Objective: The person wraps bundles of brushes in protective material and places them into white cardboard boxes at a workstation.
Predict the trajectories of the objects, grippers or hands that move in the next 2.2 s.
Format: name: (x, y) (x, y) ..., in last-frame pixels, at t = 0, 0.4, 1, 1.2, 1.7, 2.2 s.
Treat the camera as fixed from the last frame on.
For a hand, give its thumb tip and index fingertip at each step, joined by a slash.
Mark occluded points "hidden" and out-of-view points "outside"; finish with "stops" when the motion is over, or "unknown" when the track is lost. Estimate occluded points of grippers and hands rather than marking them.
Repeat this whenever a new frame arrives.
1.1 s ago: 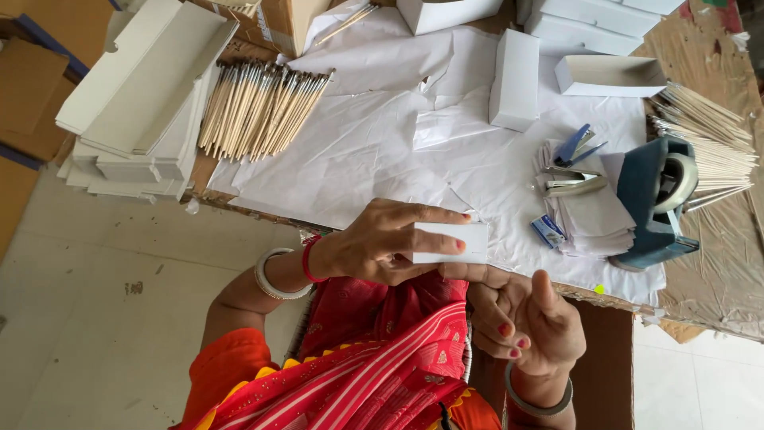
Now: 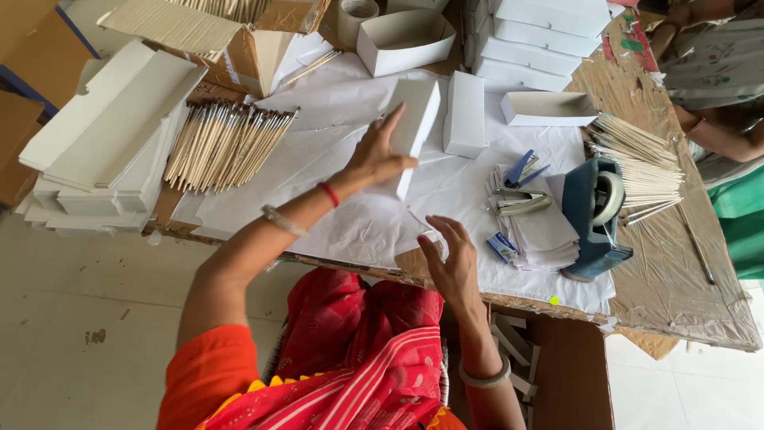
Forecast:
closed white cardboard box: (408, 131) (426, 104) (414, 107) stops
left hand: (414, 166)/(400, 101) (434, 118)/(422, 92) (472, 152)/(479, 115) (485, 318)/(503, 313) (452, 313)/(470, 326) (451, 312)/(461, 314)
right hand: (420, 236)/(426, 213) (425, 247)/(428, 237) (430, 269)/(431, 260) (443, 354)/(447, 353) (450, 390)/(446, 387) (471, 355)/(479, 355)

